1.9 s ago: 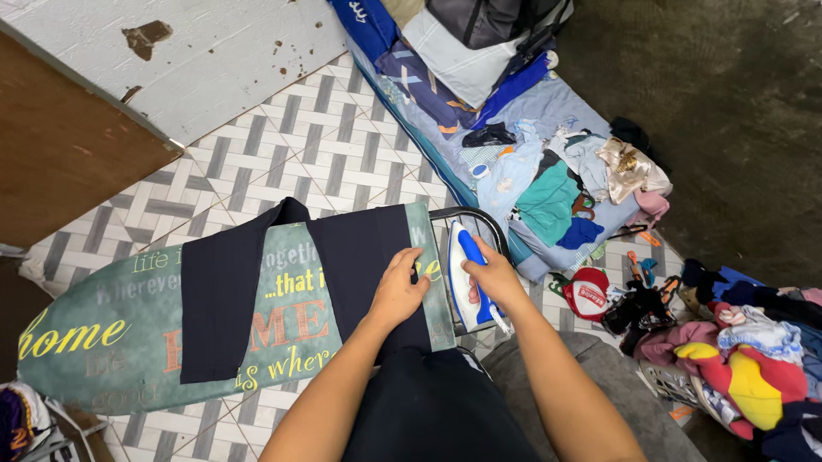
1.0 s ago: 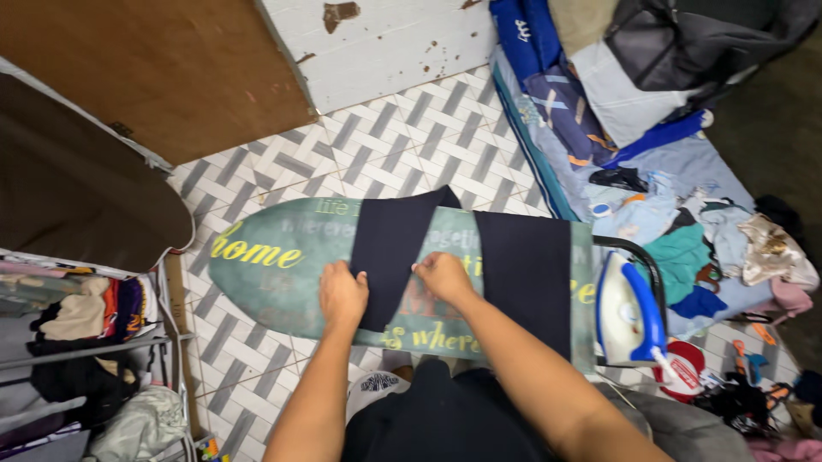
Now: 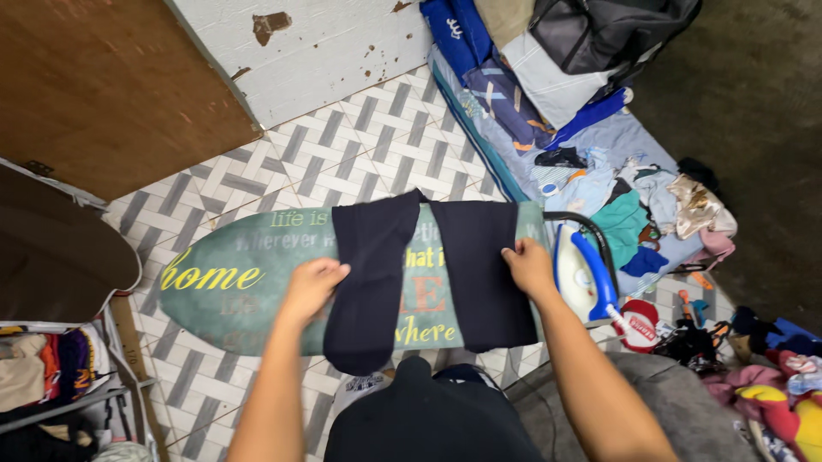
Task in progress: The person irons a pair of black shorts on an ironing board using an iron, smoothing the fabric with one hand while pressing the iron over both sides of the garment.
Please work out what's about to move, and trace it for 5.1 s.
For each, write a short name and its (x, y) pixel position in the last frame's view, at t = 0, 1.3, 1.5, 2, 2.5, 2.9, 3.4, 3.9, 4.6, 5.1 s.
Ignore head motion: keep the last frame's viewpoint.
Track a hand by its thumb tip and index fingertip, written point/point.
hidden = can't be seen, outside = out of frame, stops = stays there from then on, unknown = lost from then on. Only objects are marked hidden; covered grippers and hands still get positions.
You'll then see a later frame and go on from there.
black shorts: (447, 257) (415, 280) (414, 278) (404, 288) (392, 305) (393, 310) (272, 402) outside (128, 438) (169, 433)
left hand: (344, 270)/(340, 277) (306, 339)/(299, 344) (332, 300)/(312, 288) (329, 337)/(316, 338) (314, 333)/(302, 316) (357, 289)/(356, 275) (251, 408)/(254, 391) (125, 419)/(138, 402) (51, 440)/(83, 409) (71, 426)/(50, 425)
right hand: (504, 250)/(518, 253) (514, 298)/(525, 288) (482, 256)/(509, 237) (444, 287)/(455, 273) (424, 276)/(441, 270) (419, 284)/(425, 282) (307, 383)/(311, 373) (165, 433)/(173, 354) (164, 404)/(161, 382) (213, 403)/(234, 395)

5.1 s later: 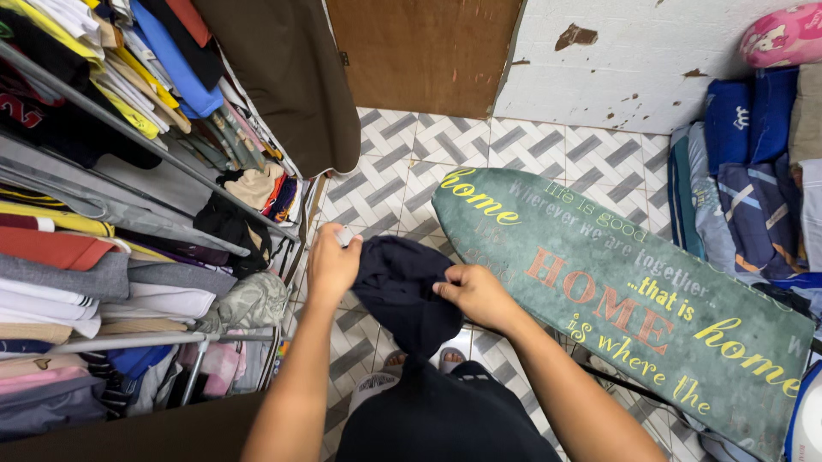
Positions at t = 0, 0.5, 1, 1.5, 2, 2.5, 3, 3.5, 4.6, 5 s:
black shorts: (405, 289) (444, 268) (455, 297) (436, 279) (423, 295) (440, 279) (447, 275) (438, 281) (429, 306) (452, 303)
left hand: (361, 235)/(346, 224) (428, 326)/(424, 320) (439, 268)/(440, 252) (407, 243)/(409, 243) (403, 253)/(407, 252) (434, 295)/(432, 288) (427, 288)/(414, 282) (400, 265)/(401, 266) (383, 282)/(375, 278) (452, 308)/(446, 300)
right hand: (440, 291)/(455, 297) (498, 241)/(477, 239) (479, 245)/(470, 250) (445, 298)/(459, 313) (428, 281)/(437, 277) (451, 254)/(459, 273) (485, 241)/(460, 244) (496, 251)/(489, 263) (457, 283)/(462, 289) (466, 277)/(484, 294)

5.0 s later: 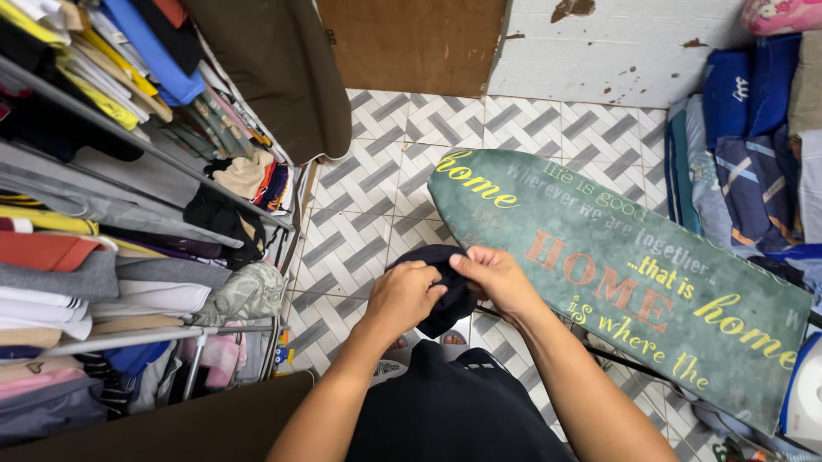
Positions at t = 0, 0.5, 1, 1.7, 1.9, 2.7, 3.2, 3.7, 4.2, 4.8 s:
black shorts: (443, 285) (425, 286) (419, 300) (432, 289) (439, 287) (422, 291) (445, 282) (435, 282) (413, 297) (422, 281)
left hand: (443, 289)/(436, 281) (413, 279)/(412, 277) (413, 289)/(413, 286) (414, 280)/(411, 251) (405, 263)/(404, 256) (411, 265)/(408, 272) (437, 286)/(427, 268) (419, 273)/(417, 268) (402, 267)/(399, 260) (387, 270)/(387, 255)
right hand: (456, 258)/(475, 274) (464, 270)/(466, 264) (433, 307)/(424, 292) (444, 279)/(445, 280) (479, 262)/(481, 260) (446, 268)/(444, 271) (469, 253)/(467, 260) (490, 256)/(491, 245) (444, 269)/(442, 259) (461, 255)/(453, 249)

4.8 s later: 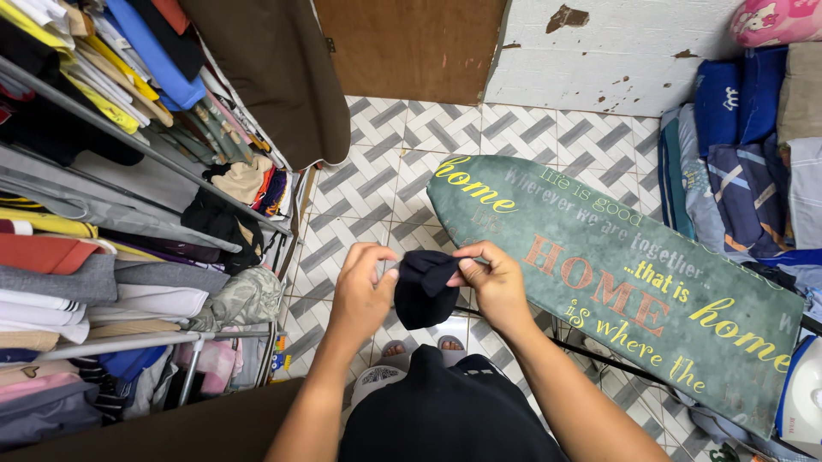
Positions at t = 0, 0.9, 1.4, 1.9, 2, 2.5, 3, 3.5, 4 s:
black shorts: (425, 287) (445, 307) (438, 312) (438, 297) (443, 296) (451, 298) (442, 297) (432, 291) (452, 290)
left hand: (390, 276)/(391, 261) (422, 294)/(421, 299) (442, 291)/(437, 294) (404, 276)/(405, 281) (406, 264)/(399, 261) (452, 285)/(450, 288) (421, 276)/(416, 285) (409, 273)/(400, 283) (444, 283)/(434, 280)
right hand: (464, 262)/(456, 256) (482, 284)/(474, 246) (463, 309)/(466, 307) (493, 266)/(488, 264) (486, 270)/(479, 270) (481, 295)/(476, 293) (479, 281)/(472, 270) (466, 276)/(466, 266) (476, 275)/(471, 267)

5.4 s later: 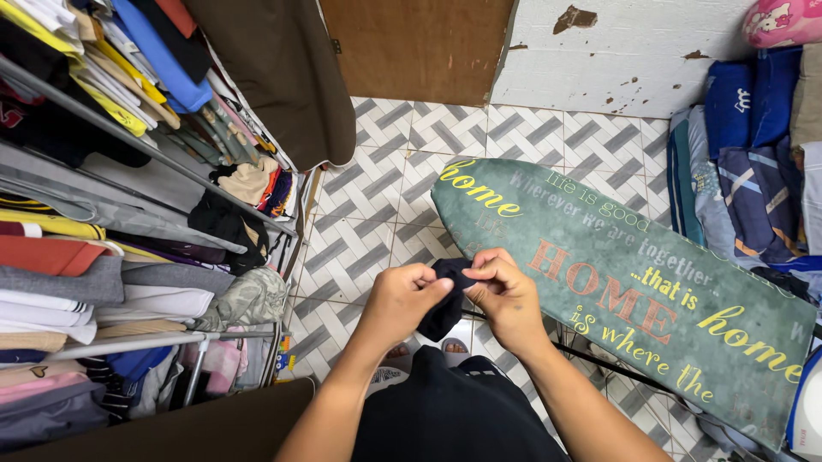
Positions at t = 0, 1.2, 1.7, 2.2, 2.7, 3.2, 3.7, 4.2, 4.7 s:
black shorts: (446, 295) (443, 287) (434, 246) (433, 275) (446, 265) (419, 272) (404, 279) (408, 287) (430, 282)
left hand: (447, 283)/(440, 292) (436, 302)/(417, 247) (422, 218)/(427, 224) (424, 300)/(398, 281) (429, 282)/(421, 269) (395, 236)/(400, 239) (377, 261)/(383, 264) (361, 263)/(353, 265) (399, 277)/(391, 274)
right hand: (464, 287)/(470, 283) (475, 263)/(459, 261) (450, 306)/(457, 265) (451, 215)/(440, 221) (466, 192)/(452, 202) (433, 285)/(431, 276) (418, 286)/(426, 270) (434, 264)/(431, 267) (464, 263)/(472, 260)

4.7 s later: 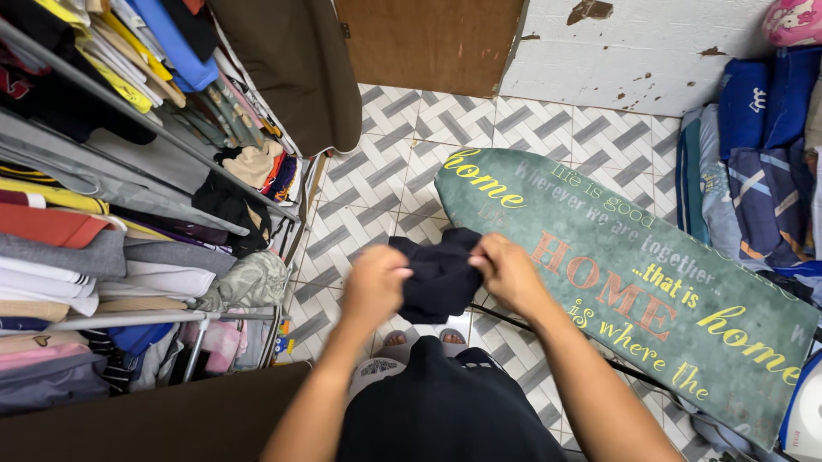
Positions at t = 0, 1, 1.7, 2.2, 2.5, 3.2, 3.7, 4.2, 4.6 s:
black shorts: (437, 276) (416, 263) (422, 287) (404, 277) (409, 278) (444, 272) (411, 281) (418, 291) (424, 292)
left hand: (405, 269)/(397, 265) (368, 288)/(366, 276) (418, 281)/(419, 286) (384, 266)/(389, 273) (387, 265)/(393, 274) (412, 272)/(404, 273) (406, 275)/(399, 271) (409, 292)/(405, 289) (389, 283)/(389, 273)
right hand: (472, 258)/(480, 255) (437, 274)/(432, 273) (432, 295)/(438, 286) (433, 287)/(437, 274) (434, 284)/(433, 270) (470, 249)/(465, 257) (453, 273)/(435, 267) (439, 303)/(433, 292) (455, 273)/(455, 267)

